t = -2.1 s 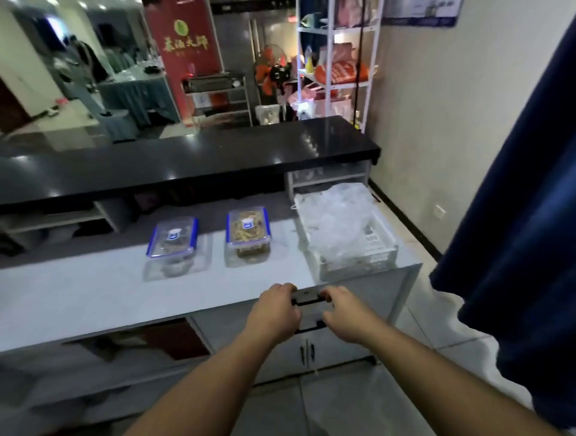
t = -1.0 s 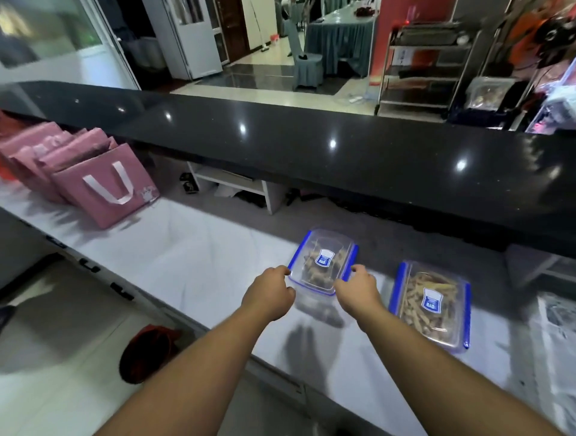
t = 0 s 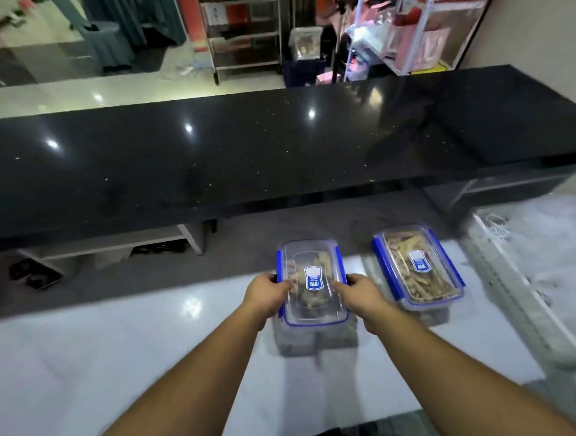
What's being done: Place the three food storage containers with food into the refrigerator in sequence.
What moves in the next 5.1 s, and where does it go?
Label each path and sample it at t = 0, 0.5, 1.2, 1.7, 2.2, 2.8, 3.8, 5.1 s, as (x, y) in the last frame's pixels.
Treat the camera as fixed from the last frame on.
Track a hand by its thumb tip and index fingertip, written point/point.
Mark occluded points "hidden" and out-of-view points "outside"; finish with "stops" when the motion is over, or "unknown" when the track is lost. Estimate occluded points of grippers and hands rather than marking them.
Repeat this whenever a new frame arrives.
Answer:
clear blue-clip container with brown chunks: (312, 284) (412, 279) outside outside outside hidden hidden hidden
left hand: (288, 283)/(289, 284) (389, 271)/(388, 271) outside outside outside unknown
right hand: (334, 282)/(335, 284) (444, 284)/(443, 282) outside outside unknown

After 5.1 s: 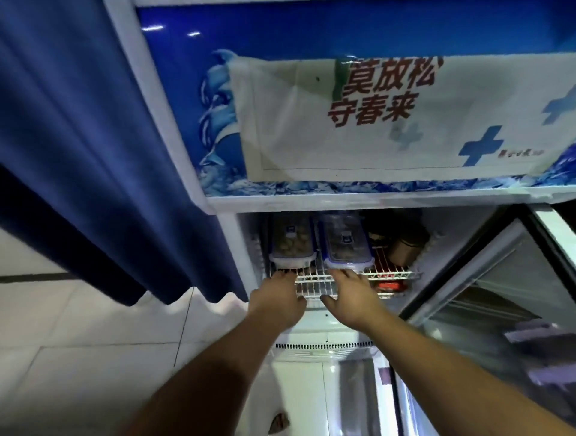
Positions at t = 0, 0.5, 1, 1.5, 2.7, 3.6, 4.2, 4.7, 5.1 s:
left hand: (300, 296)/(295, 281) (179, 394)/(161, 376) outside unknown
right hand: (323, 295)/(330, 266) (209, 398)/(214, 357) outside unknown

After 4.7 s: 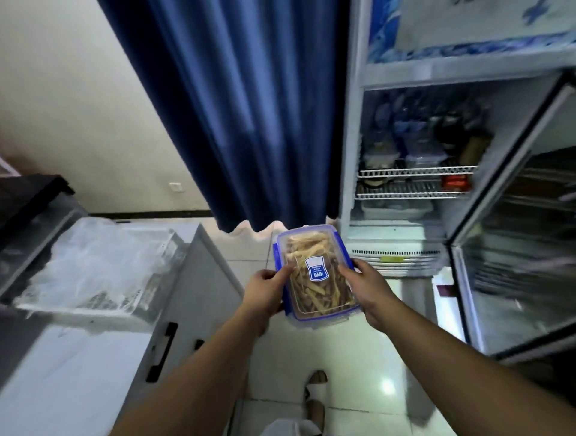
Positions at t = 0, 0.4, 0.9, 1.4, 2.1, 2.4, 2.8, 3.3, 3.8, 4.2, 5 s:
clear blue-clip container with yellow strips: (316, 274) (390, 212) (420, 177) (419, 147) (398, 134) (393, 130) stops
glass refrigerator door: (524, 243) (524, 243) (524, 243) (524, 243) (524, 243) (524, 243) (524, 243) (524, 243) (524, 243) (524, 243) (573, 192)
left hand: (293, 264)/(288, 276) (373, 209)/(366, 213) (402, 175)/(400, 182) (408, 154)/(403, 147) (383, 143)/(376, 144) (375, 128)/(382, 132) (376, 139)/(373, 139) (404, 156)/(401, 151) (452, 202)/(450, 196) (516, 246)/(516, 241) (497, 235)/(498, 225)
right hand: (336, 261)/(336, 261) (416, 205)/(414, 210) (442, 188)/(436, 187) (438, 155)/(439, 155) (415, 141)/(415, 144) (407, 136)/(407, 135) (408, 134)/(408, 137) (427, 161)/(435, 159) (473, 219)/(479, 219) (554, 311)/(557, 325) (520, 274)/(533, 272)

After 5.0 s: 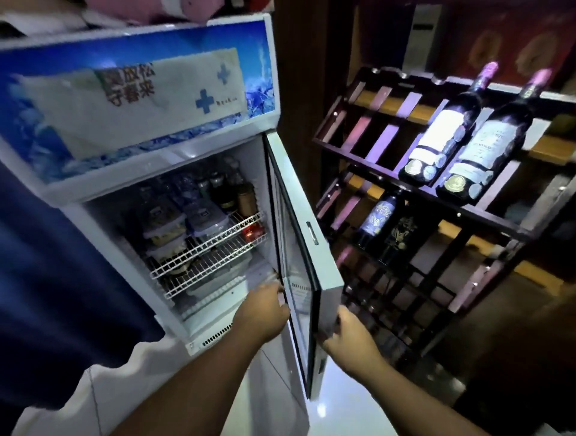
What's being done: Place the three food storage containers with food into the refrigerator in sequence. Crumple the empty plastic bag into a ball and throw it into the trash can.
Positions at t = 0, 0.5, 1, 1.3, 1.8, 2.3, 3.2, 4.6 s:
glass refrigerator door: (301, 261) (196, 259) (161, 242) (160, 228) (168, 218) (111, 249) hidden hidden
left hand: (284, 303)/(282, 287) (124, 326)/(130, 309) (47, 322)/(55, 313) (58, 294)/(61, 282) (59, 287)/(58, 280) outside unknown
right hand: (317, 336)/(324, 323) (171, 313)/(194, 300) (102, 270)/(118, 279) (92, 251)/(103, 263) (94, 231)/(102, 245) outside unknown

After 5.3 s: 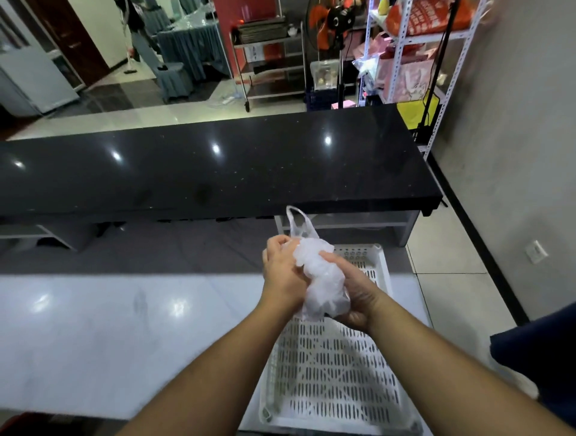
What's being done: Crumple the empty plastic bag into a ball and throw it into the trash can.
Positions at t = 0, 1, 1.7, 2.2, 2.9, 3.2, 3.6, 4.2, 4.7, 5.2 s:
translucent white plastic bag: (320, 277) (323, 265) (333, 247) (313, 252) (230, 297) (137, 342) outside outside outside outside
left hand: (311, 254)/(309, 247) (316, 257)/(318, 255) (326, 252)/(319, 234) (320, 250)/(323, 238) (205, 285)/(218, 283) (120, 342)/(141, 347) outside outside outside outside
right hand: (311, 258)/(298, 270) (349, 231)/(314, 247) (320, 240)/(311, 247) (309, 250)/(298, 253) (242, 278)/(211, 303) (131, 307)/(106, 338) outside outside outside outside

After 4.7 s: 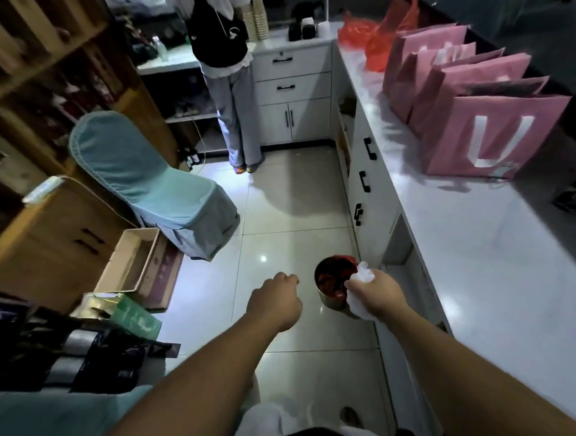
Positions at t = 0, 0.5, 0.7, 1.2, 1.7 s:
translucent white plastic bag: (360, 289) (352, 238) (334, 236) (346, 253) (344, 270)
left hand: (295, 295)/(295, 280) (304, 236)/(302, 230) (304, 233)/(304, 231) (311, 244)/(310, 243) (315, 274)/(315, 272)
right hand: (352, 283)/(357, 285) (345, 233)/(349, 235) (328, 232)/(332, 233) (342, 247)/(347, 250) (340, 260)/(347, 270)

